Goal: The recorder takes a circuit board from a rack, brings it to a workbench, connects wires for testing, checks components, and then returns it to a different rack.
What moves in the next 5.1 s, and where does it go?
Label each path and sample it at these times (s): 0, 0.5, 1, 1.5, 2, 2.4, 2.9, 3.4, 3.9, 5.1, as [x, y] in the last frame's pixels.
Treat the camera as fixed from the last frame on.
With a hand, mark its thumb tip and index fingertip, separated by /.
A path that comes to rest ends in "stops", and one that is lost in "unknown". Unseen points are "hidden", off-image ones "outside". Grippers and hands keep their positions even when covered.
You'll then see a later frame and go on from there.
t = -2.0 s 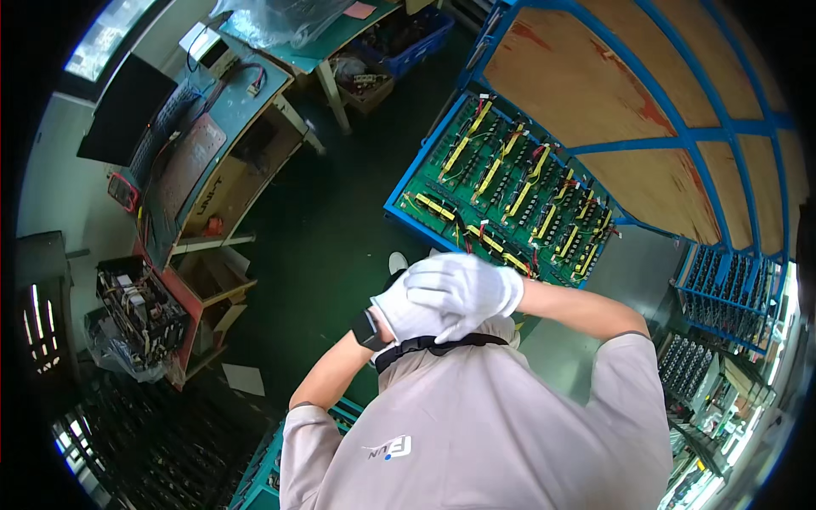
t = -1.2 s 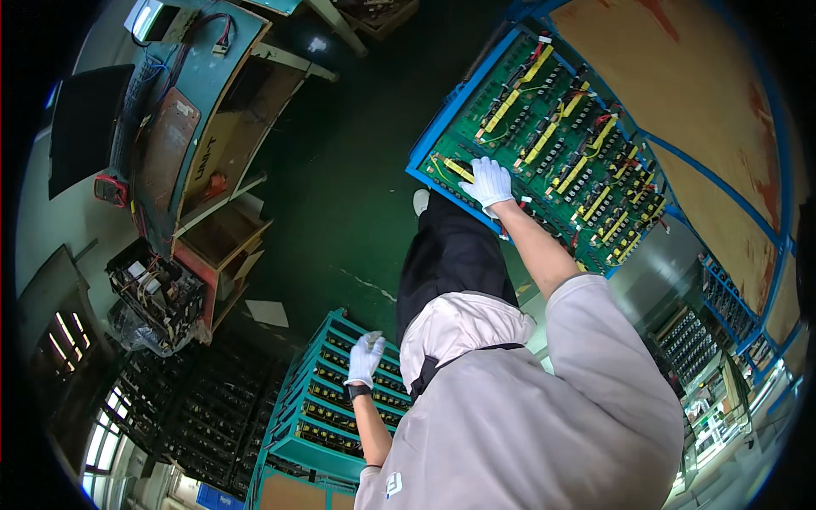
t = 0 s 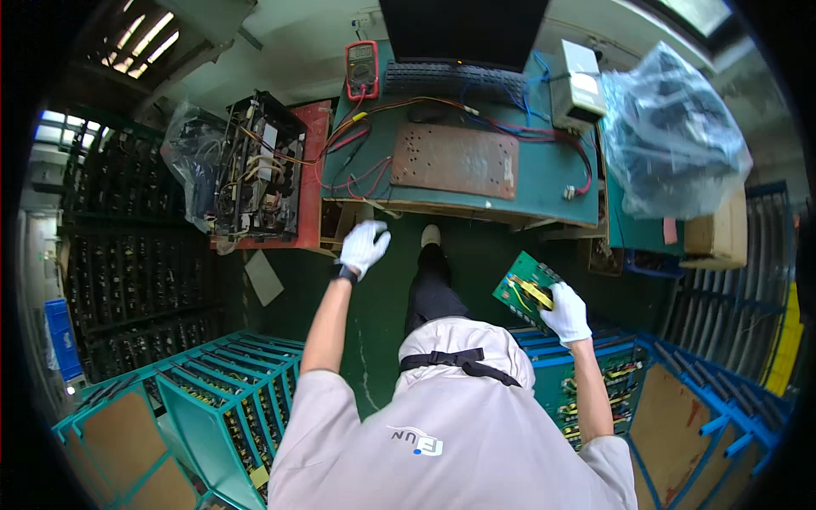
green circuit board with yellow transformers: [533, 292] [461, 185] [445, 175] [443, 169] [444, 171] [440, 171] [431, 166] [438, 162] stops
red and black test cable with white connector: [587, 170] [587, 170] [587, 170] [587, 170] [587, 170] [587, 170] [587, 170] [585, 176] [569, 172] [552, 165]
left hand: [388, 235]/[383, 225] [400, 169]/[405, 142] [401, 175]/[407, 149] [400, 175]/[408, 149] [400, 175]/[408, 149] [398, 175]/[406, 149] [391, 173]/[401, 147] [495, 205]/[484, 203] [514, 198]/[517, 198] [497, 180]/[507, 174]
right hand: [543, 305]/[551, 293] [475, 189]/[479, 174] [459, 180]/[459, 163] [457, 172]/[460, 158] [458, 177]/[460, 163] [456, 178]/[458, 165] [450, 183]/[445, 158] [574, 210]/[575, 196] [549, 206]/[555, 214] [515, 189]/[519, 198]

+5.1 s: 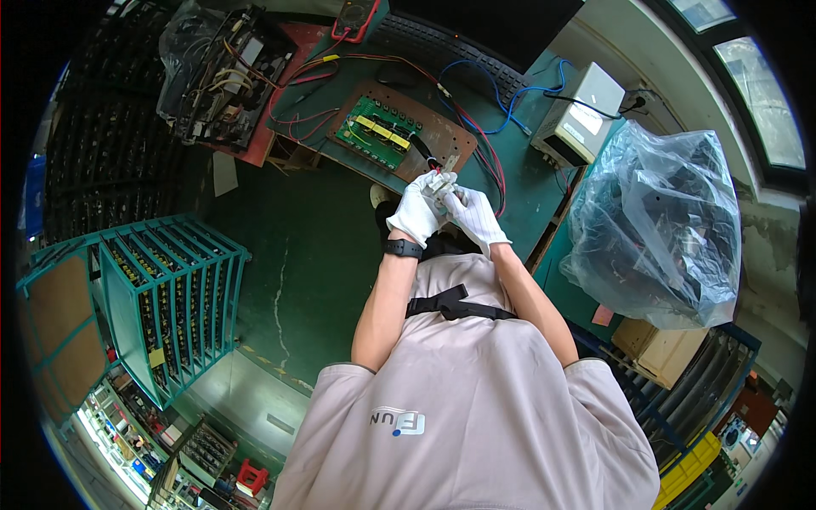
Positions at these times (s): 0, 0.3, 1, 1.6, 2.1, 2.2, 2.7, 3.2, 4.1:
red and black test cable with white connector: [500, 186] [500, 187] [493, 180] [498, 187] [496, 190] [494, 189] [498, 175] [464, 204] [464, 204]
left hand: [429, 175]/[442, 174] [428, 173]/[443, 172] [436, 170]/[453, 173] [436, 172]/[452, 174] [439, 177]/[454, 178] [439, 179]/[453, 180] [429, 180]/[443, 195] [202, 116]/[195, 123] [192, 118]/[182, 113]
right hand: [442, 193]/[446, 202] [442, 192]/[446, 202] [451, 186]/[443, 200] [446, 197]/[449, 202] [447, 197]/[446, 203] [447, 198]/[446, 204] [463, 208]/[463, 210] [507, 242]/[499, 248] [378, 262]/[373, 268]

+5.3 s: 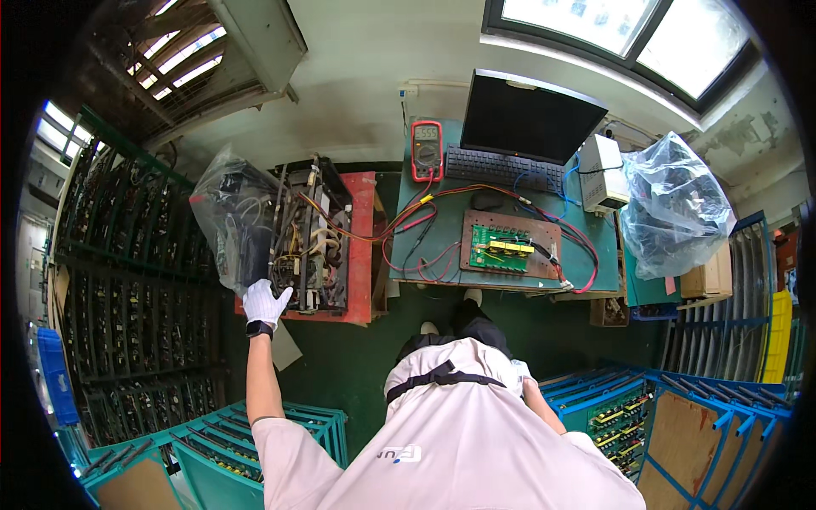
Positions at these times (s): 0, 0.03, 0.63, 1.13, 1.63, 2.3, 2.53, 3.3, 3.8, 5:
green circuit board with yellow transformers: [501, 249] [501, 249] [501, 249] [501, 249] [501, 249] [501, 249] [501, 249] [501, 249] [501, 249] [431, 352]
red and black test cable with white connector: [594, 269] [594, 269] [594, 269] [594, 269] [594, 269] [612, 256] [607, 257] [610, 253] [591, 219] [401, 273]
left hand: [288, 289]/[267, 284] [288, 288]/[267, 285] [288, 286]/[266, 289] [287, 287]/[267, 290] [399, 331]/[389, 327] [541, 270]/[551, 267] [541, 272]/[552, 270] [538, 272]/[543, 267] [534, 306]/[541, 307] [425, 447]/[427, 426]
right hand: [503, 361]/[502, 367] [502, 364]/[502, 369] [509, 381]/[507, 385] [516, 384]/[514, 388] [569, 301]/[583, 289] [561, 277]/[555, 282] [556, 281]/[554, 288] [571, 288]/[570, 291] [572, 246]/[576, 234] [445, 326]/[424, 321]

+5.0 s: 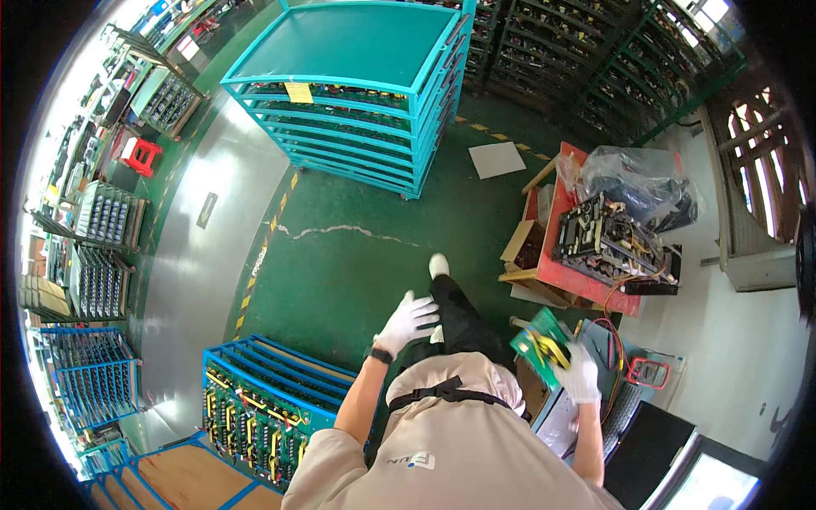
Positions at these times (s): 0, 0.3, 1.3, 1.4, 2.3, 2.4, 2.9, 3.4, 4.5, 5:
green circuit board with yellow transformers: [544, 348] [459, 243] [367, 28] [371, 33] [417, 30] [421, 30] [437, 23] [435, 10] hidden hidden
left hand: [413, 297]/[433, 305] [421, 203]/[462, 223] [343, 40]/[378, 43] [350, 45]/[377, 50] [379, 48]/[383, 33] [380, 49]/[383, 34] [378, 49]/[383, 35] [378, 50]/[383, 35] [331, 287]/[318, 308] [270, 356]/[277, 359]
right hand: [554, 364]/[566, 348] [487, 245]/[477, 225] [368, 36]/[394, 28] [370, 36]/[393, 34] [415, 35]/[431, 33] [418, 35]/[433, 32] [432, 27]/[447, 23] [421, 21]/[443, 10] [285, 186]/[294, 173] [271, 342]/[289, 372]

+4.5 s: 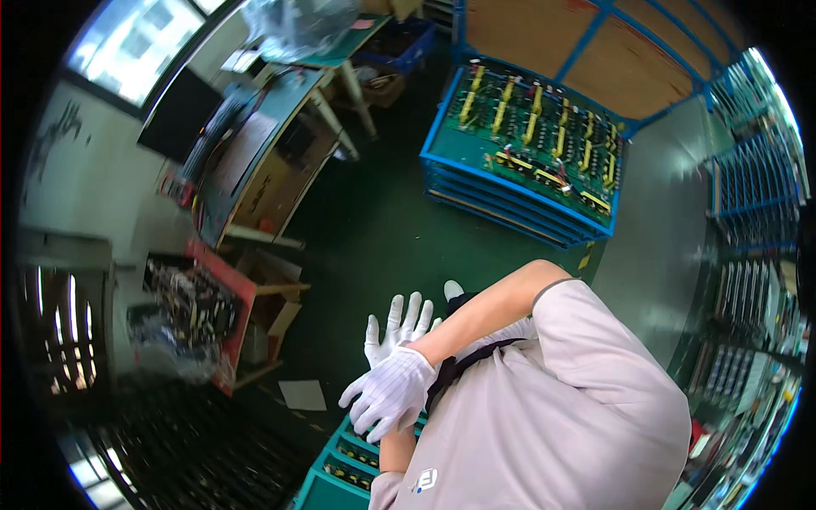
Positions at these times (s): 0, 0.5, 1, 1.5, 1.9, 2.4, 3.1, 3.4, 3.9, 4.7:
green circuit board with yellow transformers: [515, 164] [515, 164] [515, 164] [509, 161] [504, 173] [504, 174] [494, 141] [478, 114] [397, 127] [307, 117]
left hand: [369, 321]/[394, 300] [475, 244]/[474, 239] [482, 157]/[494, 167] [405, 179]/[415, 187] [419, 255]/[424, 265] [433, 252]/[435, 259] [436, 239]/[437, 244] [438, 182]/[435, 186] [431, 151]/[412, 132] [351, 118]/[335, 112]
right hand: [403, 431]/[375, 441] [440, 268]/[424, 231] [461, 164]/[450, 169] [499, 175]/[510, 159] [500, 170]/[501, 156] [494, 167]/[494, 169] [488, 155]/[489, 138] [481, 130]/[479, 112] [404, 114]/[399, 106] [302, 102]/[285, 101]

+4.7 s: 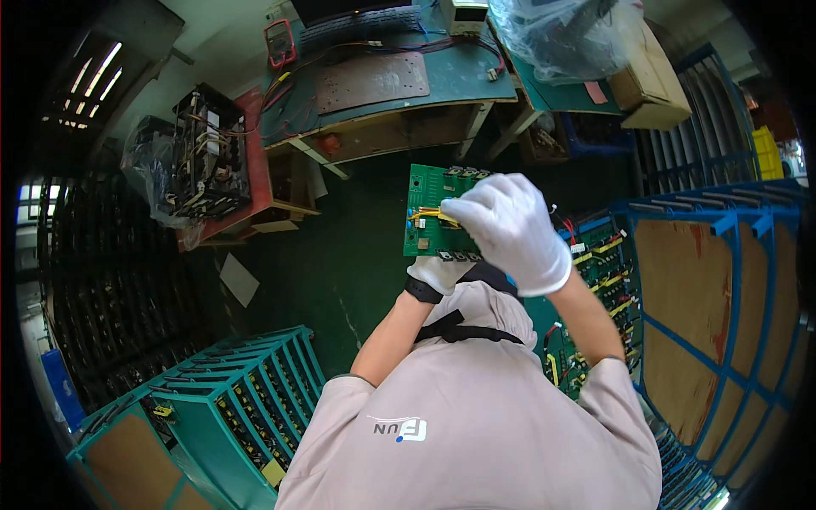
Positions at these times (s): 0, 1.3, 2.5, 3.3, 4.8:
green circuit board with yellow transformers: [454, 214] [382, 76] [357, 91] [361, 95] [355, 97]
left hand: [488, 244]/[484, 208] [394, 98]/[392, 89] [331, 108]/[332, 88] [331, 110]/[333, 89] [444, 93]/[423, 109]
right hand: [467, 217]/[453, 205] [393, 79]/[382, 64] [363, 94]/[355, 87] [367, 97]/[356, 89] [501, 84]/[496, 73]

